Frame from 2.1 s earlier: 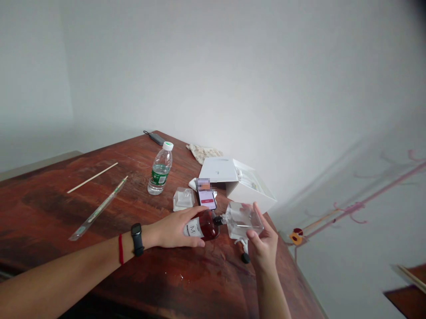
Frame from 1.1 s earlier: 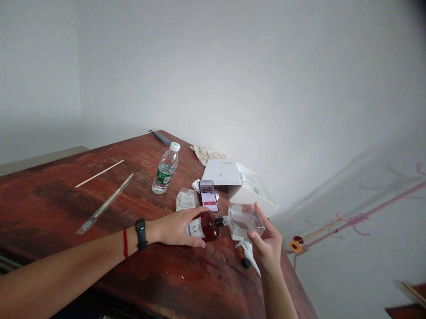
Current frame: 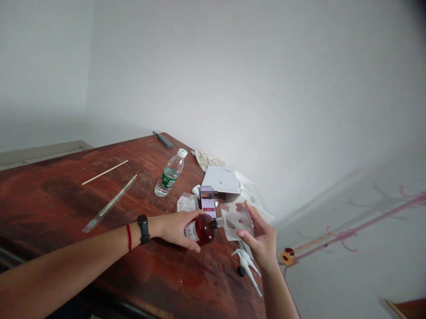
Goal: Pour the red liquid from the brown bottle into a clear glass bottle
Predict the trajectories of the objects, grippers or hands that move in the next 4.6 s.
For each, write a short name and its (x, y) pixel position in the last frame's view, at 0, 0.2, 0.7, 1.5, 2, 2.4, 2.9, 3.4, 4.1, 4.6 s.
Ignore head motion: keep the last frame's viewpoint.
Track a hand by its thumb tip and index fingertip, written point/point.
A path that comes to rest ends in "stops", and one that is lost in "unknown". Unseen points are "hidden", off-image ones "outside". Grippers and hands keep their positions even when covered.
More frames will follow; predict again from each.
brown bottle with white label: (199, 229) (199, 229) (198, 229) (198, 229) (199, 229) (199, 228) (199, 228) (198, 228) (195, 226) (188, 226)
clear square glass bottle: (236, 221) (234, 220) (233, 217) (231, 215) (230, 214) (229, 215) (229, 214) (232, 216) (220, 215) (219, 221)
left hand: (199, 259)/(209, 222) (198, 258)/(207, 223) (197, 256)/(206, 222) (194, 258)/(205, 225) (194, 262)/(207, 223) (194, 262)/(207, 223) (193, 257)/(207, 224) (194, 257)/(207, 222) (201, 252)/(207, 218) (199, 245)/(201, 215)
right hand: (235, 229)/(243, 204) (234, 228)/(242, 203) (232, 228)/(239, 200) (228, 226)/(235, 198) (228, 225)/(235, 197) (229, 226)/(235, 195) (227, 224)/(233, 194) (231, 223)/(239, 199) (232, 221)/(228, 206) (222, 238)/(221, 212)

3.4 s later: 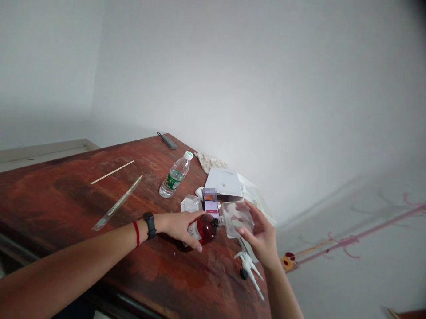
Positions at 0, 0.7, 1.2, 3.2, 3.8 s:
clear square glass bottle: (236, 219) (225, 218) (225, 225) (218, 230) (218, 230)
left hand: (199, 258)/(211, 224) (206, 253)/(211, 220) (203, 247)/(205, 217) (209, 244)/(211, 211) (195, 194)/(186, 207)
right hand: (236, 226)/(243, 202) (237, 224)/(232, 209) (226, 240)/(225, 214) unknown

